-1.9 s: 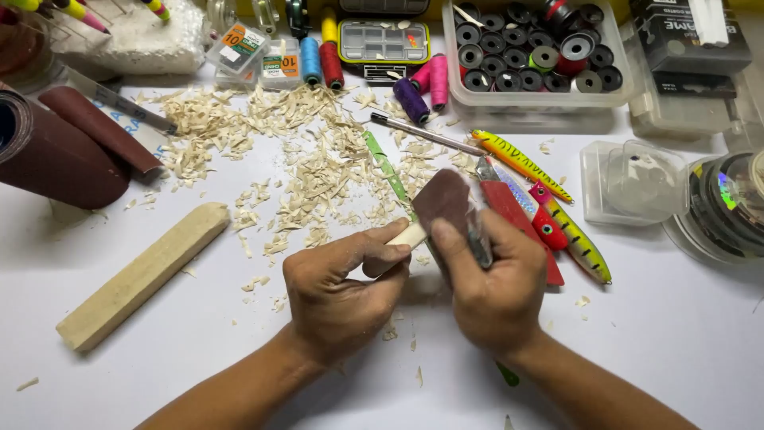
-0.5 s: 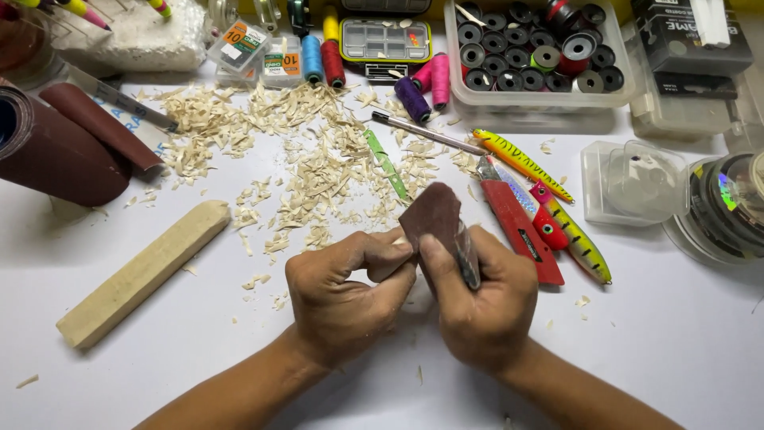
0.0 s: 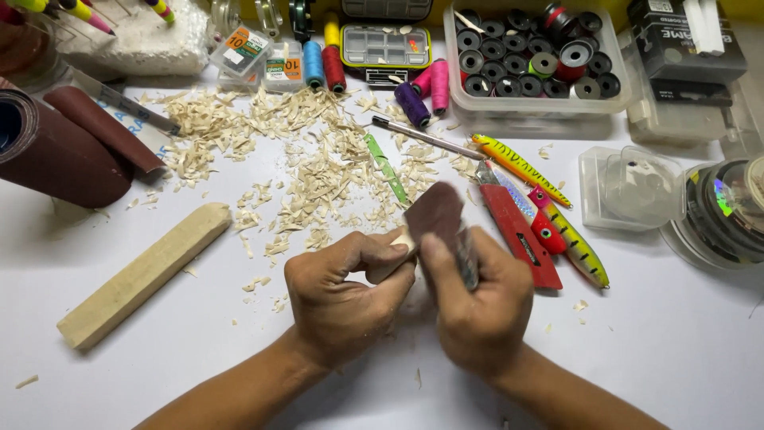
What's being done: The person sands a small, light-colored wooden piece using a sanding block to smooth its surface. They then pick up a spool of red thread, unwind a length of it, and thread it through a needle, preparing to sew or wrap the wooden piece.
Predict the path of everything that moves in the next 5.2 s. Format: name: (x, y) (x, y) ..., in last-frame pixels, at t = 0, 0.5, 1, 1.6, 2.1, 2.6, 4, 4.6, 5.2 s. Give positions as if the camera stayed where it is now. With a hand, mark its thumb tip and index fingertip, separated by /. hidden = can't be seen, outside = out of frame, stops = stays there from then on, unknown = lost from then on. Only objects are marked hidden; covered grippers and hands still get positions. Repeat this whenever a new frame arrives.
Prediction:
folded maroon sandpaper sanding block: (441, 223) (467, 201) (464, 197) (460, 197) (452, 206) (437, 227) (437, 226) (441, 219) (465, 195)
left hand: (403, 252)/(397, 260) (407, 250)/(397, 254) (403, 253)/(396, 253) (402, 254)/(393, 250) (403, 251)/(389, 249) (399, 256)/(389, 254) (402, 253)/(382, 259) stops
right hand: (432, 241)/(468, 291) (458, 208)/(480, 255) (456, 207)/(477, 252) (454, 209)/(486, 255) (443, 219)/(471, 266) (427, 243)/(464, 291) (429, 242)/(466, 291) (434, 234)/(472, 279) (457, 201)/(487, 246)

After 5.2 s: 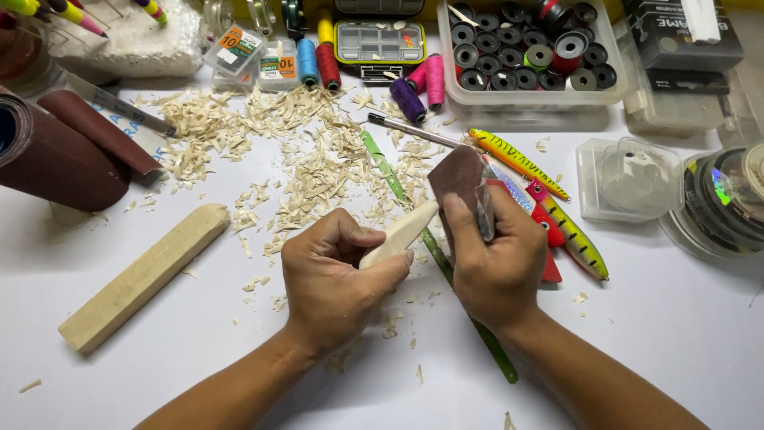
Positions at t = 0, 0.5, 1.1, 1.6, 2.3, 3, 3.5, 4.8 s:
small tapered light wooden piece: (400, 234) (403, 231) (368, 214) (396, 220) (434, 199) (412, 218) (408, 222) (406, 221)
folded maroon sandpaper sanding block: (462, 190) (459, 192) (416, 187) (402, 186) stops
left hand: (402, 255)/(376, 256) (406, 254)/(372, 256) (359, 201)/(359, 218) (389, 218)/(385, 212) (362, 204)/(342, 154) (412, 244)/(390, 208) (390, 236)/(388, 210) (405, 238)/(390, 202)
right hand: (454, 197)/(485, 241) (447, 204)/(459, 244) (439, 215)/(445, 170) (444, 216)/(433, 202) (480, 188)/(472, 184) (467, 202)/(457, 197) (459, 207)/(449, 203) (458, 208)/(455, 208)

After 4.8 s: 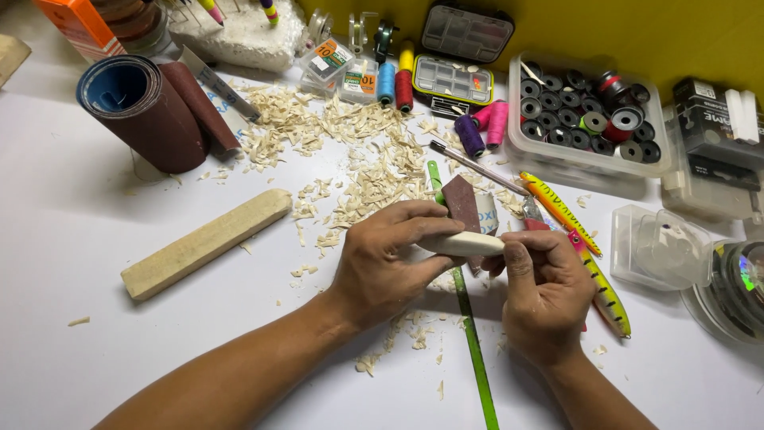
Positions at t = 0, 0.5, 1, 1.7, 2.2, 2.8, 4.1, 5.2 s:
small tapered light wooden piece: (462, 244) (471, 233) (453, 230) (443, 233) (440, 231) (429, 222) (455, 251) (453, 249)
folded maroon sandpaper sanding block: (468, 211) (468, 211) (468, 211) (468, 211) (468, 211) (476, 219) (518, 232) (517, 230)
left hand: (460, 259)/(457, 223) (441, 242)/(445, 212) (425, 238)/(438, 212) (417, 236)/(435, 217) (416, 236)/(428, 217) (422, 238)/(412, 227) (461, 270)/(444, 254) (461, 267)/(447, 257)
right hand: (511, 242)/(506, 241) (528, 231)/(515, 234) (485, 253)/(497, 237) (492, 247)/(486, 252) (484, 249)/(488, 240) (473, 243)/(500, 204) (510, 248)/(510, 265) (507, 246)/(505, 253)

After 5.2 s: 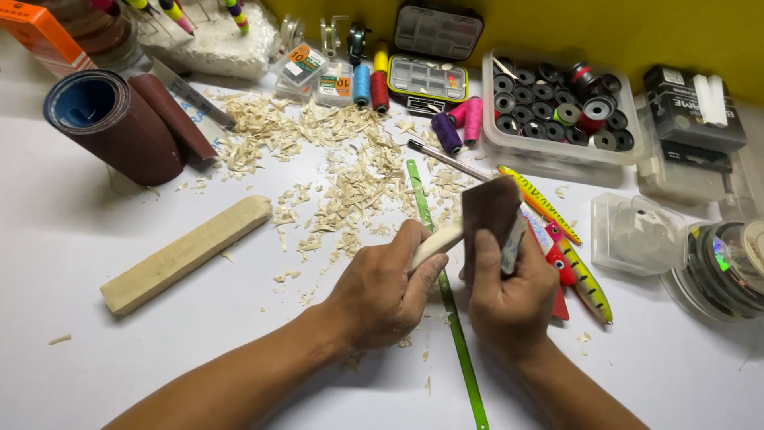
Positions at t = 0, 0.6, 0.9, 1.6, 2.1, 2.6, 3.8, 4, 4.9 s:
folded maroon sandpaper sanding block: (492, 222) (477, 231) (470, 233) (486, 225) (493, 223) (499, 219) (476, 233) (491, 223) (493, 225)
right hand: (485, 239)/(484, 246) (473, 251)/(473, 267) (468, 250)/(477, 274) (479, 244)/(480, 261) (485, 242)/(485, 254) (490, 234)/(493, 259) (468, 252)/(478, 284) (482, 241)/(490, 272) (483, 243)/(484, 265)

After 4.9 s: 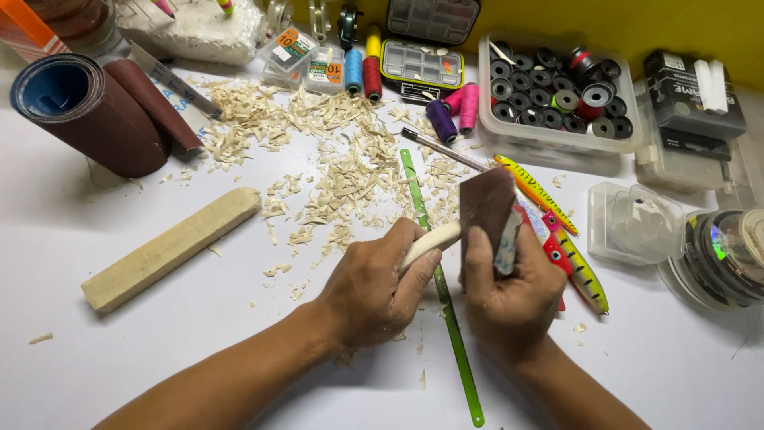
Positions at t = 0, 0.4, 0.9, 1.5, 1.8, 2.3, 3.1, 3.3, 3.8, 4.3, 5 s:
folded maroon sandpaper sanding block: (488, 216) (468, 230) (481, 221) (476, 226) (478, 229) (504, 214) (487, 215) (455, 238) (472, 229) (488, 217) (482, 221)
left hand: (433, 258)/(423, 253) (434, 260)/(423, 259) (433, 255)/(424, 253) (435, 258)/(421, 258) (434, 259)/(422, 259) (423, 249)/(413, 274) (416, 238)/(406, 267) (414, 240)/(407, 269) (427, 253)/(413, 269) (427, 255)/(410, 266) (429, 256)/(411, 263)
right hand: (478, 235)/(478, 258) (461, 250)/(488, 290) (473, 239)/(481, 269) (467, 245)/(480, 281) (470, 249)/(486, 285) (496, 231)/(502, 259) (478, 232)/(481, 259) (448, 257)/(474, 294) (465, 251)/(468, 270) (479, 232)/(485, 260) (473, 235)/(492, 274)

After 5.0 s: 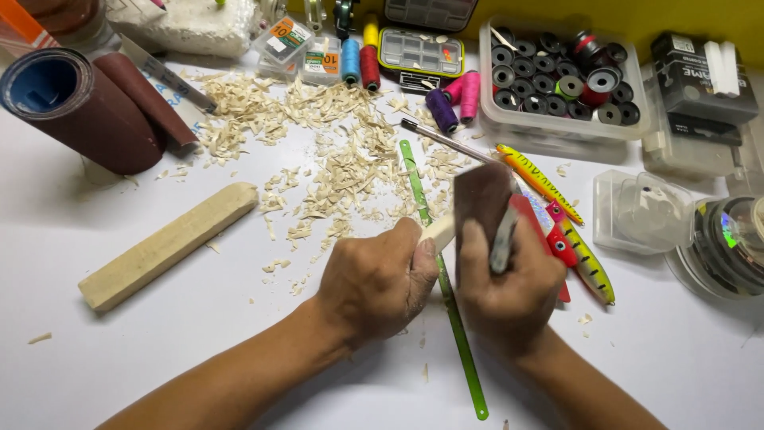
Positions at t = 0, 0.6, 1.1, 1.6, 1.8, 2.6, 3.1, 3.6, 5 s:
small tapered light wooden piece: (432, 236) (432, 232) (407, 197) (425, 226) (434, 223) (467, 211) (445, 222) (423, 237) (488, 239)
folded maroon sandpaper sanding block: (485, 211) (493, 198) (482, 182) (451, 194) stops
left hand: (429, 249)/(411, 256) (426, 243)/(407, 252) (392, 187)/(375, 230) (410, 205)/(400, 224) (457, 266)/(465, 209) (432, 230)/(430, 211) (443, 230)/(431, 221) (422, 230)/(435, 204) (470, 300)/(433, 174)
right hand: (475, 226)/(495, 266) (483, 215)/(486, 221) (486, 189)/(493, 211) (450, 237)/(455, 215) (453, 238)/(455, 223) (526, 192)/(513, 190) (524, 202)/(522, 188) (431, 269)/(494, 194) (471, 247)/(503, 206)

